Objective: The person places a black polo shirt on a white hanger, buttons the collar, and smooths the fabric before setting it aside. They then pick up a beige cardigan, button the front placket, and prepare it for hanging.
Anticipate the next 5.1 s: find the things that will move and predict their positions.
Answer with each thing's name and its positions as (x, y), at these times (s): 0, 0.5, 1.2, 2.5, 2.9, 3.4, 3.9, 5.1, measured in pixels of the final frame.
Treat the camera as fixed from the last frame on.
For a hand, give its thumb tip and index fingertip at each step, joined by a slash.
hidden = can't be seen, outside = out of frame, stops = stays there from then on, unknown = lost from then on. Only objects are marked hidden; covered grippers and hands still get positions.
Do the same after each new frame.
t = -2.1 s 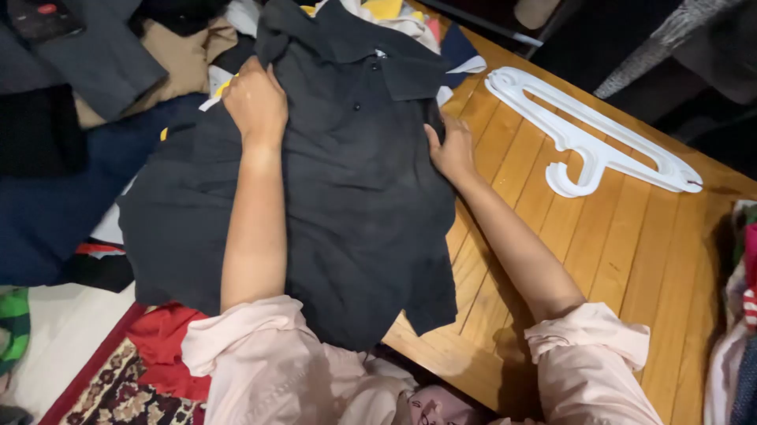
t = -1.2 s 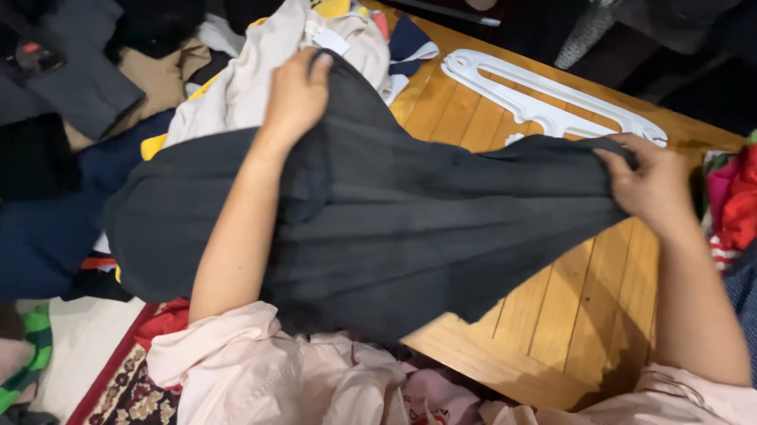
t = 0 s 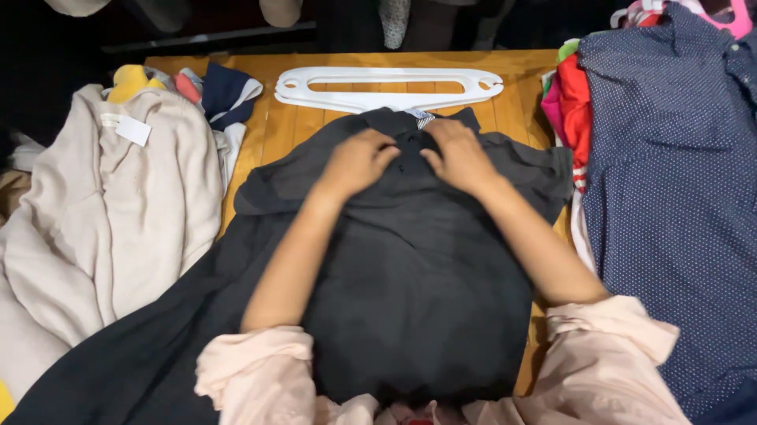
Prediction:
left hand: (394, 149)/(394, 141) (408, 159)/(408, 149) (409, 161)/(408, 156) (397, 168)/(400, 157) (398, 170)/(400, 161) (401, 173)/(402, 162) (397, 169)/(399, 160) (404, 152)/(391, 140)
right hand: (425, 153)/(424, 127) (423, 156)/(420, 150) (413, 163)/(411, 154) (417, 164)/(409, 150) (411, 177)/(404, 158) (413, 180)/(407, 164) (406, 176)/(405, 164) (404, 175)/(403, 165)

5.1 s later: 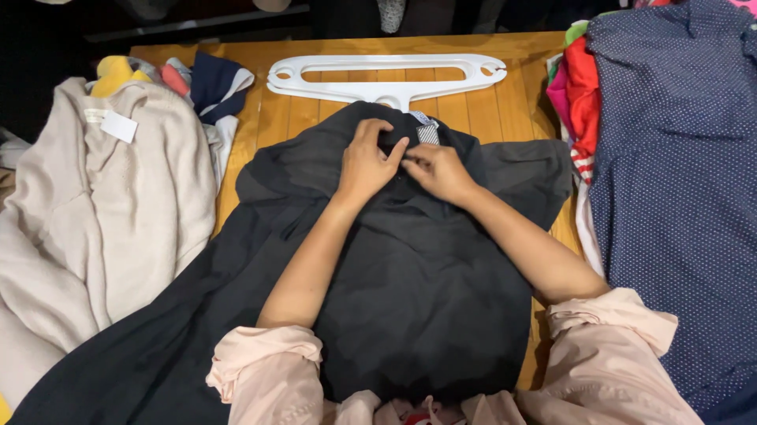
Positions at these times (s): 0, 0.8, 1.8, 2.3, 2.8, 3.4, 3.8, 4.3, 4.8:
black polo shirt: (402, 257) (403, 261) (405, 270) (400, 273) (394, 274) (394, 270) stops
white plastic hanger: (387, 80) (387, 80) (387, 80) (387, 80) (387, 80) (380, 86) (414, 104) (481, 118) (494, 127)
left hand: (405, 143)/(391, 130) (321, 131)/(322, 108) (344, 174)/(336, 152) (334, 160)/(326, 149) (346, 153)/(340, 148) (327, 110)/(302, 84) (320, 101)/(315, 100) (319, 148)/(306, 146) (305, 127)/(298, 119)
right hand: (405, 166)/(403, 155) (459, 133)/(458, 114) (448, 167)/(445, 149) (432, 157)/(437, 148) (397, 148)/(390, 139) (429, 98)/(421, 100) (431, 115)/(445, 76) (496, 103)/(508, 104) (492, 115)/(514, 118)

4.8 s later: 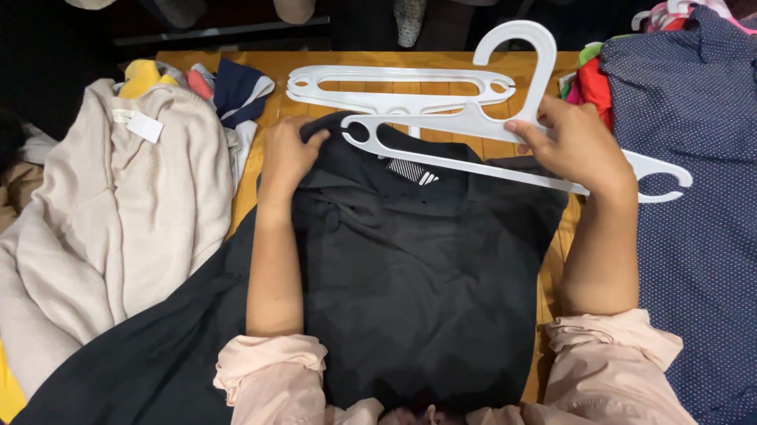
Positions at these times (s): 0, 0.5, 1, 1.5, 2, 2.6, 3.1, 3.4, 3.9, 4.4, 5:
black polo shirt: (408, 272) (406, 272) (408, 265) (408, 270) (408, 259) (408, 258) (408, 260) (406, 261) (405, 255) (406, 270) (407, 268)
white plastic hanger: (511, 139) (479, 147) (461, 120) (449, 134) (463, 115) (473, 107) (468, 118) (486, 113) (494, 103) (441, 137) (445, 142)
left hand: (325, 133)/(319, 124) (354, 120)/(352, 115) (371, 110)/(362, 92) (342, 115)/(347, 108) (422, 157)/(379, 105) (380, 125)/(389, 117) (400, 148)/(409, 134) (302, 89)/(285, 87) (243, 92)/(244, 79) (372, 125)/(374, 121) (375, 141)/(368, 129)
right hand: (511, 127)/(531, 131) (481, 136)/(499, 133) (477, 113)/(487, 115) (475, 127)/(483, 131) (475, 100)/(485, 111) (490, 97)/(495, 104) (482, 105)/(485, 97) (499, 96)/(501, 93) (515, 91)/(519, 94) (462, 127)/(468, 131) (454, 130)/(473, 134)

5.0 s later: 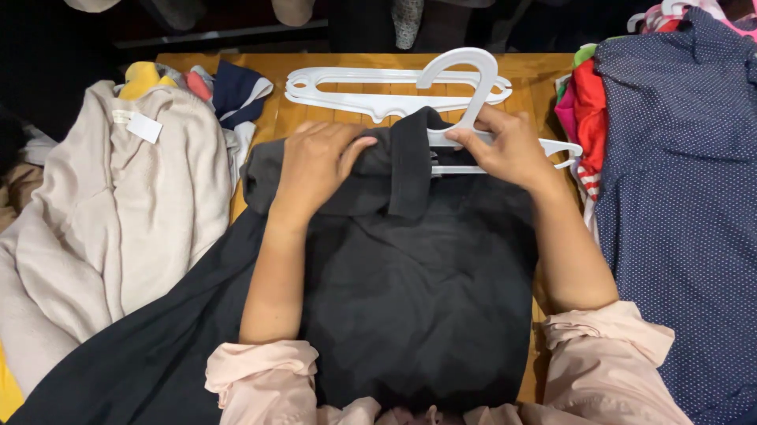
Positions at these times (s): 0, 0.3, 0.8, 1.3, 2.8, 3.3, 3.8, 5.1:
black polo shirt: (405, 269) (404, 271) (400, 262) (399, 250) (398, 249) (401, 258) (402, 262) (408, 259)
white plastic hanger: (442, 144) (436, 146) (406, 80) (386, 94) (374, 87) (401, 114) (426, 124) (411, 114)
left hand: (373, 142)/(366, 131) (384, 150)/(379, 125) (331, 119)/(308, 110) (296, 115)/(278, 115) (288, 107)/(266, 112) (318, 120)/(293, 134) (337, 106)/(317, 108) (391, 151)/(388, 151)
right hand: (451, 132)/(470, 135) (439, 138)/(453, 134) (442, 141)/(459, 121) (539, 72)/(538, 64) (519, 117)/(525, 101) (492, 122)/(501, 88) (473, 142)/(477, 118) (424, 141)/(426, 134)

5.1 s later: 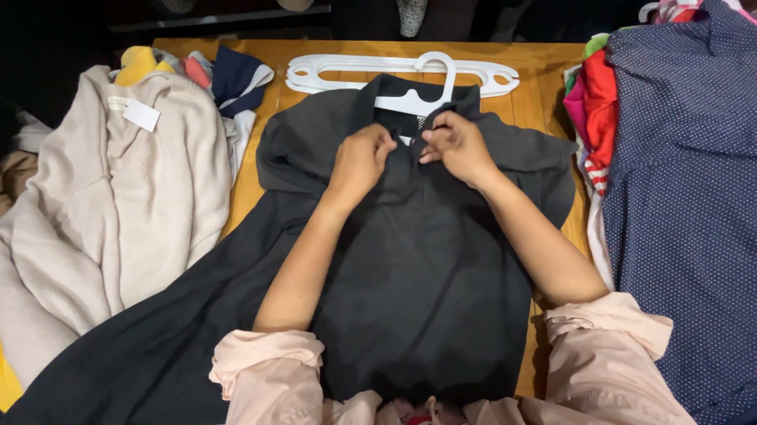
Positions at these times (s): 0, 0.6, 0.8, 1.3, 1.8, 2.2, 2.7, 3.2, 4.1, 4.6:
left hand: (392, 144)/(389, 144) (404, 140)/(401, 136) (405, 142)/(403, 138) (405, 140)/(408, 135) (404, 140)/(401, 131) (406, 143)/(401, 131) (406, 144)/(400, 128) (391, 153)/(389, 134) (387, 137)/(377, 122) (400, 136)/(404, 129)
right hand: (426, 134)/(428, 127) (420, 138)/(426, 132) (422, 138)/(431, 133) (417, 144)/(422, 132) (411, 146)/(421, 135) (417, 148)/(435, 148) (416, 144)/(433, 148) (412, 171)/(412, 161) (422, 136)/(424, 124) (433, 141)/(423, 128)

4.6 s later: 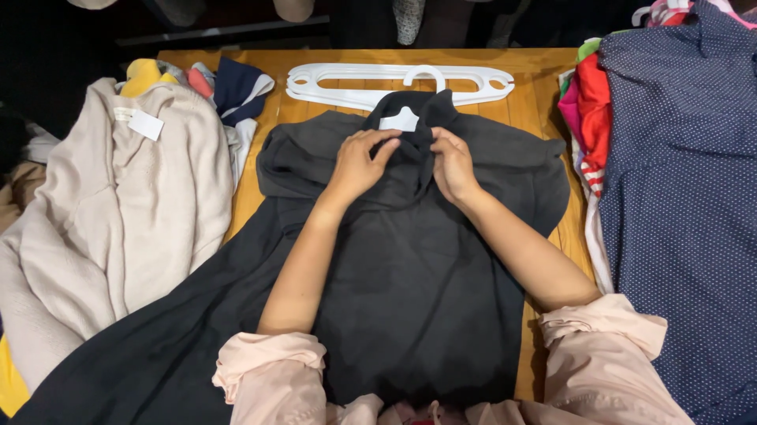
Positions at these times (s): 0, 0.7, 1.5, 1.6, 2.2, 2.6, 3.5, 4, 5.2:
left hand: (398, 142)/(402, 135) (400, 150)/(398, 132) (404, 154)/(407, 149) (403, 152)/(407, 149) (396, 147)/(404, 140) (395, 149)/(404, 142) (402, 153)/(408, 146) (406, 164)/(410, 155) (330, 136)/(327, 134)
right hand: (432, 146)/(421, 133) (415, 139)/(417, 129) (414, 147)/(413, 140) (412, 148)/(410, 140) (413, 149)/(407, 140) (409, 149)/(405, 145) (412, 151)/(406, 149) (409, 154)/(404, 158) (467, 141)/(470, 130)

